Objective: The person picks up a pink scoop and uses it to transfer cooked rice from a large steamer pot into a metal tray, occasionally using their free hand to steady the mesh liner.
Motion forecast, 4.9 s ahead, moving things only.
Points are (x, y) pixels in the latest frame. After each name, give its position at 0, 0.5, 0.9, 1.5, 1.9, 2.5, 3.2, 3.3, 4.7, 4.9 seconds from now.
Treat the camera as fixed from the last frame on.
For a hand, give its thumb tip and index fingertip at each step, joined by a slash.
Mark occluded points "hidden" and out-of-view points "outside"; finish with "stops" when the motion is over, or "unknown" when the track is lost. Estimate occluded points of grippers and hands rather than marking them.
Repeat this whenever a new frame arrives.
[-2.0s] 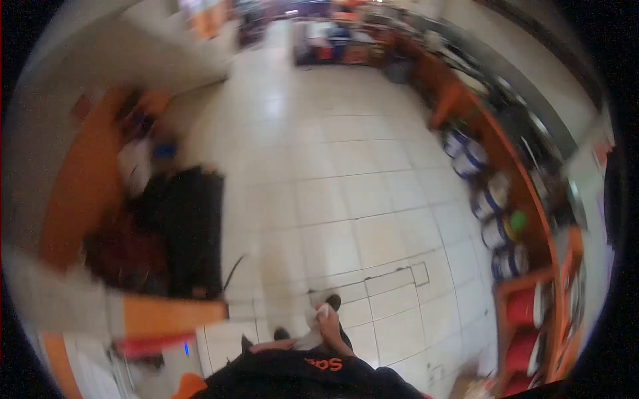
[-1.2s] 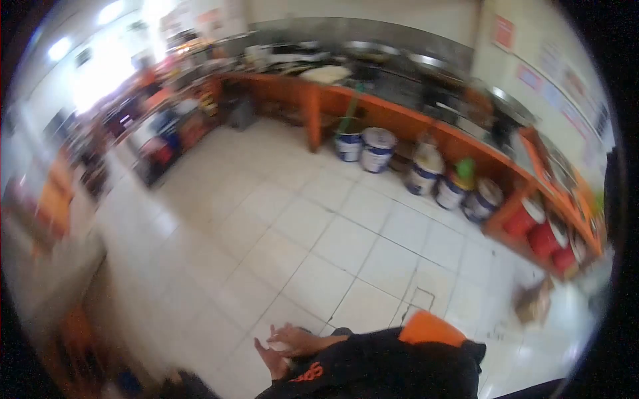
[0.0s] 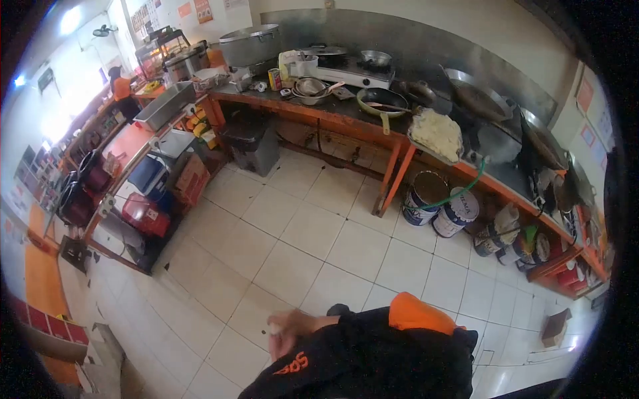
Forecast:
pink plastic scoop: hidden (112, 159) (112, 159) (112, 159) (112, 159) (112, 159) (112, 159) (112, 159) (108, 146) (109, 115)
dark trash bin lid: (246, 128) (246, 128) (246, 128) (246, 128) (246, 128) (240, 112) (233, 118) stops
left hand: (274, 325)/(286, 317) (233, 269)/(232, 270) (211, 231)/(212, 234) (198, 157)/(198, 159) (235, 143)/(237, 144) (234, 101)/(238, 105) (204, 148)/(205, 151) (192, 164)/(192, 167) (116, 140)/(114, 141) (130, 109)/(127, 108)
right hand: (278, 331)/(271, 323) (276, 191)/(281, 199) (255, 152)/(254, 158) (269, 152)/(269, 154) (261, 152)/(265, 152) (251, 109)/(249, 111) (237, 132)/(240, 135) (233, 128)/(236, 131) (213, 142)/(216, 145) (193, 110)/(195, 113)

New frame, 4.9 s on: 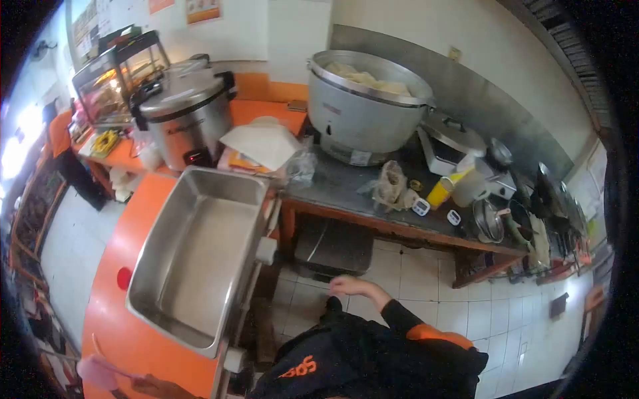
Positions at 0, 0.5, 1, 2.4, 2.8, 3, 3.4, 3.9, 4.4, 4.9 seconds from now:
pink plastic scoop: (100, 372) (368, 165) (407, 36) (438, 46) (379, 78) (385, 68) (440, 66) (414, 35) (425, 51) (397, 62)
cream mesh liner cloth: (367, 80) (367, 80) (367, 80) (367, 80) (373, 95) (374, 92) (375, 80) (374, 81) (368, 89) (378, 75)
left hand: (138, 329)/(127, 326) (374, 226)/(372, 205) (334, 120)/(331, 110) (371, 44)/(370, 41) (361, 82)/(365, 73) (355, 85)/(355, 79) (250, 40)/(248, 37) (340, 48)/(340, 40) (329, 57)/(328, 49) (325, 36)/(325, 32)
right hand: (331, 291)/(331, 294) (375, 193)/(361, 196) (413, 58)/(414, 61) (440, 54)/(441, 50) (397, 90)/(392, 86) (401, 79)/(396, 75) (447, 82)/(445, 79) (425, 48)/(424, 49) (439, 59)/(439, 61) (412, 75)/(404, 71)

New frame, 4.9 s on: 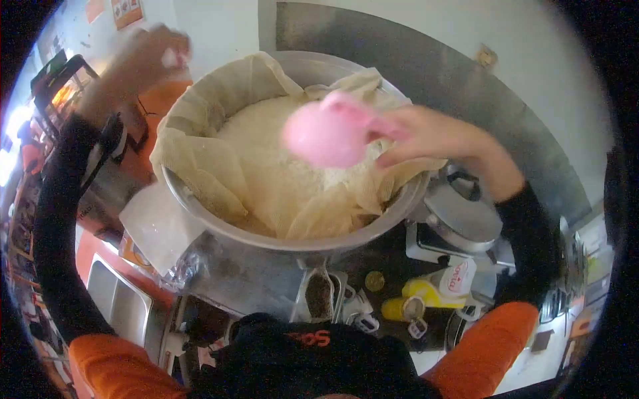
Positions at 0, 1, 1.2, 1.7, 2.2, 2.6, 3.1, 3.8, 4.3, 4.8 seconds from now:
pink plastic scoop: (334, 131) (287, 159) (300, 156) (308, 178) (364, 128) (397, 78) (529, 124) (485, 367) (476, 366) (370, 330)
cream mesh liner cloth: (285, 160) (282, 173) (282, 173) (251, 160) (285, 184) (297, 160) (264, 180) stops
small metal container with bag of seasoning: (321, 295) (321, 295) (321, 295) (321, 295) (321, 295) (321, 295) (321, 295) (322, 297) (346, 293) (356, 284)
left hand: (174, 67)/(176, 57) (280, 203)/(294, 174) (249, 180)/(256, 159) (126, 93)/(123, 91) (122, 364)/(99, 340) (302, 268)/(309, 250) (236, 373)/(241, 356) (302, 311)/(297, 301) (329, 306)/(326, 282) (339, 302)/(331, 282)
right hand: (384, 158)/(369, 136) (366, 219)/(365, 197) (376, 216)/(376, 198) (383, 237)/(378, 218) (416, 179)/(393, 143) (447, 112)/(435, 92) (546, 158)/(547, 159) (467, 383)/(467, 376) (459, 379)/(452, 382) (366, 342)/(368, 339)

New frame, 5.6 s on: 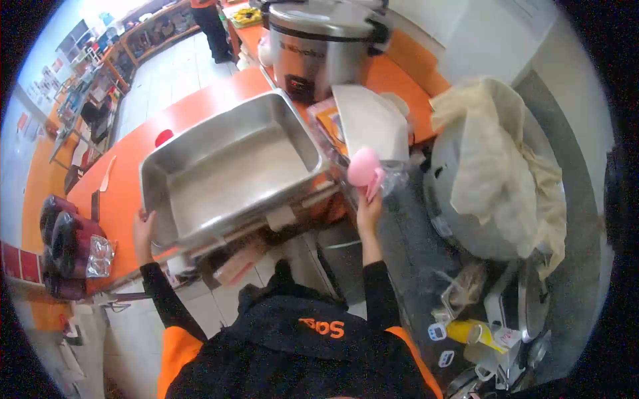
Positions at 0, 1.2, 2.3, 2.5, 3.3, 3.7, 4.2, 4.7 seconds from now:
pink plastic scoop: (366, 172) (381, 282) (557, 149) (546, 171) (530, 177) (527, 182) (527, 185) (529, 189)
large rectangular metal tray: (232, 168) (290, 228) (234, 153) (235, 145) stops
left hand: (153, 212)/(140, 209) (178, 218)/(181, 209) (242, 147)/(237, 137) (358, 192)/(360, 181) (396, 226)/(393, 211) stops
right hand: (363, 190)/(369, 186) (388, 302)/(392, 295) (567, 163)/(571, 159) (554, 179)/(557, 176) (540, 181)/(542, 182) (535, 192)/(538, 192) (533, 196)/(537, 197) (531, 200)/(533, 196)

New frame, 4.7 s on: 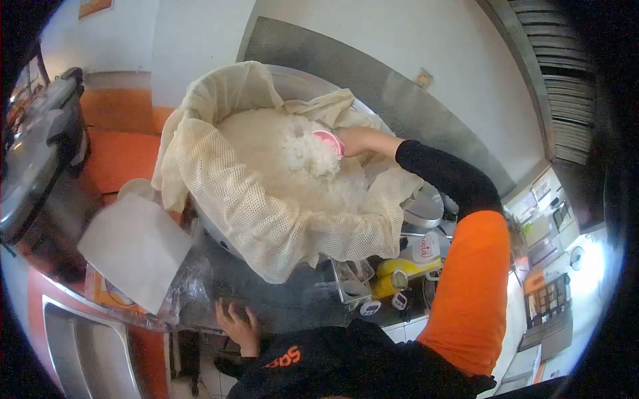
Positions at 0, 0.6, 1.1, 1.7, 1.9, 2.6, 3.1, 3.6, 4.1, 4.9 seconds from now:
pink plastic scoop: (327, 145) (325, 108) (49, 293) (65, 371) hidden (307, 115) (290, 123) (294, 143) (300, 143) (310, 101)
left hand: (244, 310)/(233, 304) outside outside outside outside (257, 317)/(245, 308) (257, 313)/(240, 304) (257, 314)/(241, 303) (257, 316)/(241, 305) (221, 356)/(209, 347)
right hand: (338, 154)/(336, 146) (326, 126)/(330, 126) (60, 311)/(61, 299) (60, 356)/(47, 342) unknown

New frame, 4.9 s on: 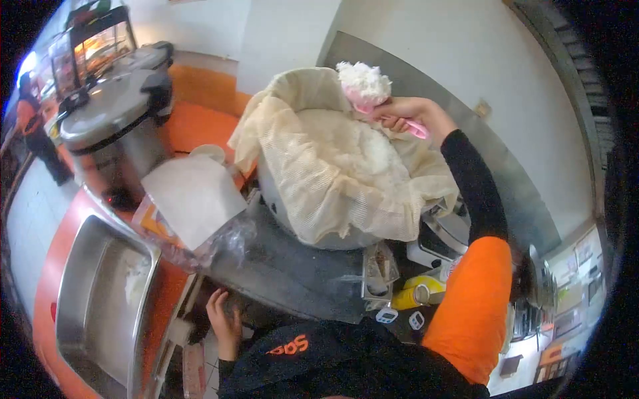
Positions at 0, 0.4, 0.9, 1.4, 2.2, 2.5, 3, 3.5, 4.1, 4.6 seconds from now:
pink plastic scoop: (370, 103) (212, 81) (92, 258) (323, 44) (366, 148) (361, 159) (360, 158) (365, 166) (369, 171) (367, 160)
left hand: (234, 307)/(226, 295) (147, 338)/(132, 329) (130, 340)/(118, 333) (212, 309)/(208, 300) (283, 285)/(273, 271) (282, 286)/(273, 271) (283, 286)/(274, 271) (283, 288)/(275, 272) (283, 288)/(275, 271) (270, 292)/(265, 278)
right hand: (373, 117)/(375, 118) (218, 105)/(218, 98) (106, 244)/(97, 235) (344, 32)/(344, 22) (377, 144)/(380, 142) (371, 155)/(373, 152) (373, 159)/(374, 156) (382, 171)/(384, 169) (381, 180)/(392, 168) (381, 162)/(391, 161)

